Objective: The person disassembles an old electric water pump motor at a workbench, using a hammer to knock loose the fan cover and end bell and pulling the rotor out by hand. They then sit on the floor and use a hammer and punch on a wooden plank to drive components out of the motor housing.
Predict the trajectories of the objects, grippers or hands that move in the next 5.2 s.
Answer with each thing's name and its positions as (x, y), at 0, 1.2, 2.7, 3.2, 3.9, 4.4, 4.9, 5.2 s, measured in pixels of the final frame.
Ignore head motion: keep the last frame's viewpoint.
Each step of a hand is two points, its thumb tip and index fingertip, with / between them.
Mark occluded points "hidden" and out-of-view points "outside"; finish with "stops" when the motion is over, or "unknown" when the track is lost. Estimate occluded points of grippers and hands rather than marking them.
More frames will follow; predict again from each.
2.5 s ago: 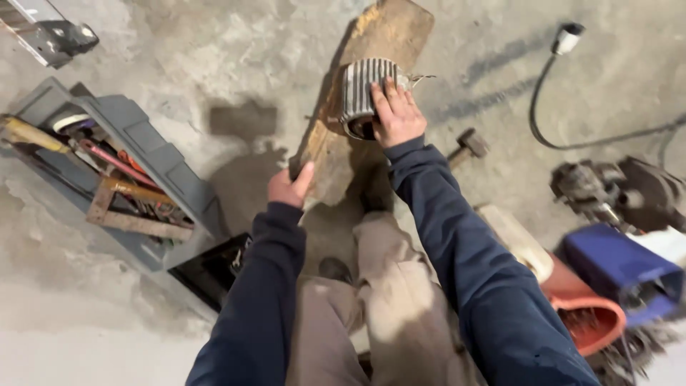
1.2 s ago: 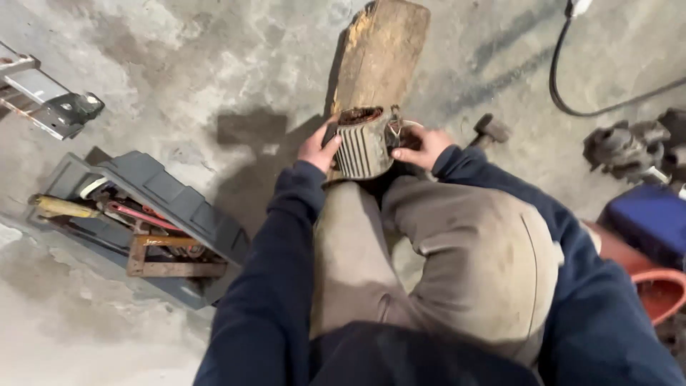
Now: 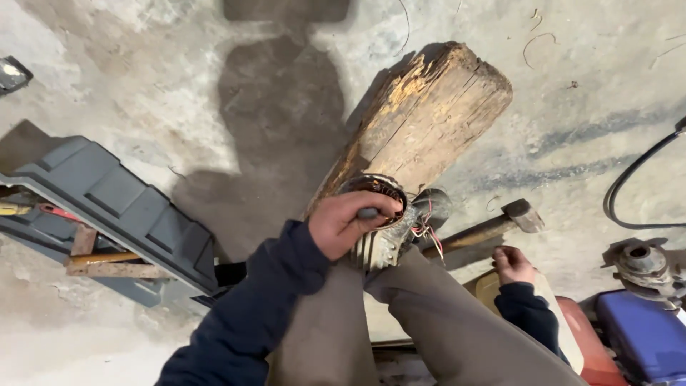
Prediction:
finned metal motor housing: (377, 223) (378, 229) (375, 215) (374, 222) (348, 267) (353, 263) (360, 265) (362, 264)
wooden-handled club hammer: (495, 226) (499, 228) (505, 229) (519, 230) (386, 297) (414, 325) outside (431, 282)
steel punch: (368, 213) (370, 221) (364, 194) (374, 222) (366, 228) stops
left hand: (380, 219)/(392, 207) (376, 230)/(391, 208) (379, 202)/(376, 188) (387, 228)/(386, 214) (372, 256)/(365, 231) (378, 241)/(370, 225) stops
right hand: (499, 249)/(500, 248) (477, 235)/(481, 244) (481, 242)/(484, 239) (497, 250)/(501, 242) (423, 295)/(433, 263) (442, 316)/(456, 292) outside/(517, 359) (456, 282)/(472, 251)

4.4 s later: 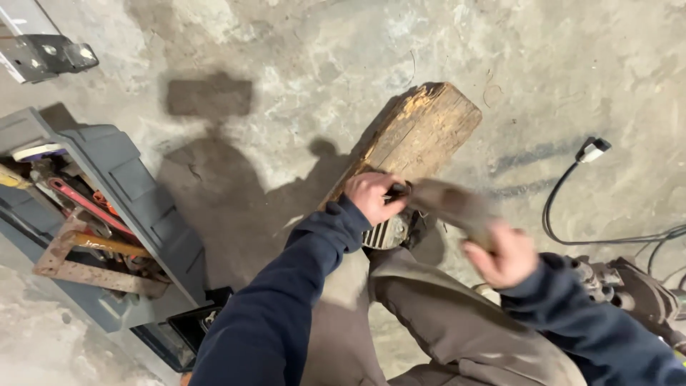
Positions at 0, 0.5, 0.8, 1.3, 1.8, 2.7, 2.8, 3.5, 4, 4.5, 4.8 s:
finned metal motor housing: (386, 221) (392, 222) (391, 224) (393, 225) (391, 226) (385, 235) (387, 230) (387, 221) (395, 203) (394, 195) (401, 205)
wooden-handled club hammer: (463, 214) (619, 232) (466, 196) (476, 197) (485, 188) (439, 214) (460, 207) (533, 183) (478, 198) (491, 200) (492, 199)
left hand: (408, 198)/(401, 186) (410, 199)/(404, 186) (411, 200)/(401, 188) (413, 200)/(400, 191) (414, 212)/(406, 182) (411, 222)/(399, 191) (411, 220)/(405, 187) (407, 203)/(406, 194) (406, 204)/(401, 186) (392, 203)/(393, 189) (422, 207)/(405, 194)
right hand: (466, 245)/(475, 222) (534, 251)/(534, 228) (471, 224)/(481, 197) (480, 228)/(491, 202) (489, 222)/(502, 200) (448, 238)/(456, 220) (465, 234)/(467, 217) (517, 212)/(512, 201) (470, 219)/(474, 216) (486, 215)/(485, 220) (487, 214)/(486, 216)

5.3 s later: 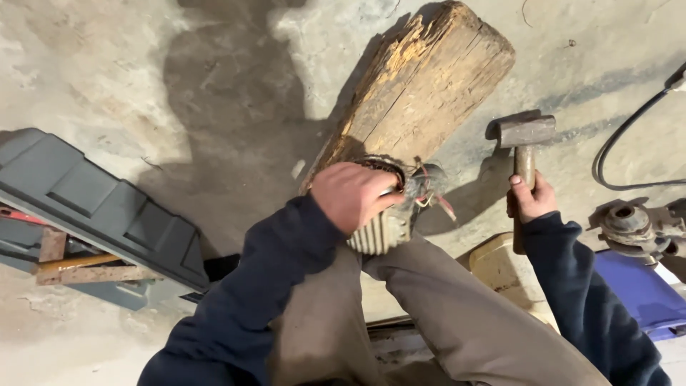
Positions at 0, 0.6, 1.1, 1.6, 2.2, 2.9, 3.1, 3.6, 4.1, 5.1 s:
finned metal motor housing: (381, 214) (371, 210) (365, 200) (365, 200) (365, 200) (368, 222) (367, 224) (371, 220) (374, 221) (370, 209)
wooden-handled club hammer: (524, 155) (523, 155) (524, 155) (528, 153) (518, 159) (434, 215) (426, 207) (434, 203) (508, 215) (501, 170)
steel punch: (388, 191) (371, 173) (308, 142) (338, 169) (365, 191) (362, 195) (362, 193) (361, 188) (362, 192) (355, 189)
left hand: (400, 200)/(394, 182) (384, 183)/(379, 174) (274, 136)/(299, 134) (349, 168)/(353, 163) (385, 194)/(375, 178) (366, 197)/(374, 180) (365, 197)/(373, 178) (370, 192)/(363, 171) (376, 192)/(370, 188) (367, 220)/(368, 188)
right hand: (515, 177)/(515, 179) (514, 178)/(513, 180) (516, 177)/(513, 179) (519, 176)/(517, 179) (511, 189)/(523, 188) (446, 248)/(452, 216) (437, 240)/(445, 206) (448, 238)/(463, 207) (477, 248)/(481, 231) (486, 206)/(489, 195)

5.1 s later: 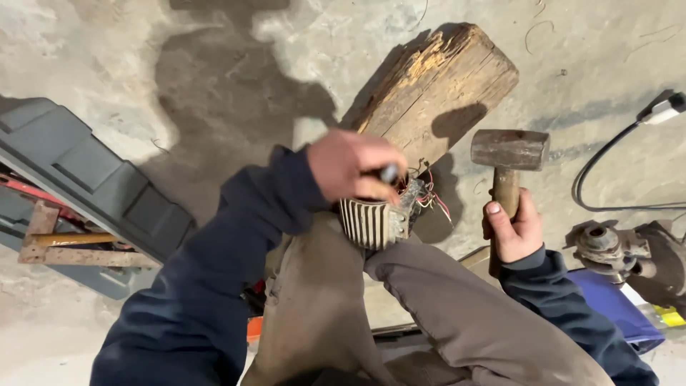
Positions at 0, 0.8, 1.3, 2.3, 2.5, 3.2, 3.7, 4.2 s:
wooden-handled club hammer: (507, 174) (495, 187) (496, 185) (499, 171) (464, 195) (431, 186) (430, 192) (441, 200)
steel punch: (386, 174) (364, 156) (381, 174) (375, 175) (376, 178) (367, 186) (367, 180) (378, 180)
left hand: (396, 202)/(398, 174) (371, 162)/(372, 147) (384, 179)/(383, 166) (375, 178)/(379, 165) (377, 183)/(380, 167) (375, 190)/(374, 174) (377, 191)/(380, 170) (377, 196)/(388, 173)
right hand: (492, 205)/(495, 196) (484, 214)/(486, 212) (489, 213)/(497, 200) (495, 202)/(507, 184) (471, 224)/(483, 199) (446, 228)/(455, 195) (439, 229)/(452, 196) (448, 235)/(460, 201)

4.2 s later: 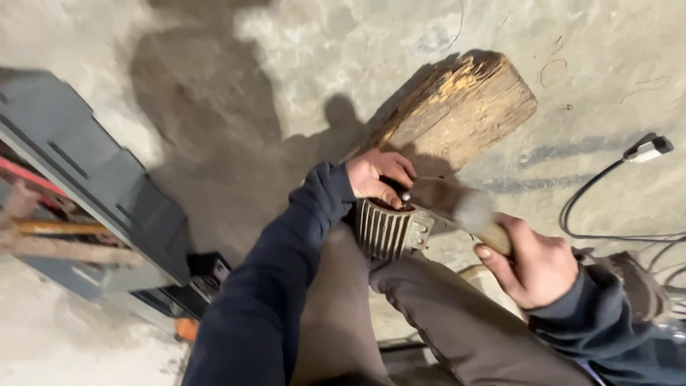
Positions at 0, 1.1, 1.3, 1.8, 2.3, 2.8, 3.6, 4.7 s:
finned metal motor housing: (388, 221) (389, 218) (391, 221) (412, 224) (400, 216) (400, 216) (400, 216) (401, 222)
wooden-handled club hammer: (472, 217) (534, 265) (470, 224) (507, 199) (493, 201) (482, 206) (488, 203) (522, 222)
steel punch: (400, 193) (400, 194) (402, 197) (431, 196) (446, 188) (370, 176) (384, 196) (401, 213)
left hand: (398, 208)/(410, 186) (390, 208)/(414, 191) (393, 207)/(414, 192) (431, 206)/(437, 190) (442, 192)/(459, 184) (374, 183)/(379, 172) (383, 199)/(395, 193) (411, 218)/(415, 199)
right hand: (477, 251)/(490, 218) (498, 269)/(497, 237) (477, 251)/(489, 225) (495, 224)/(499, 220) (486, 224)/(485, 223) (478, 224)/(477, 227) (486, 222)/(487, 229) (518, 256)/(536, 239)

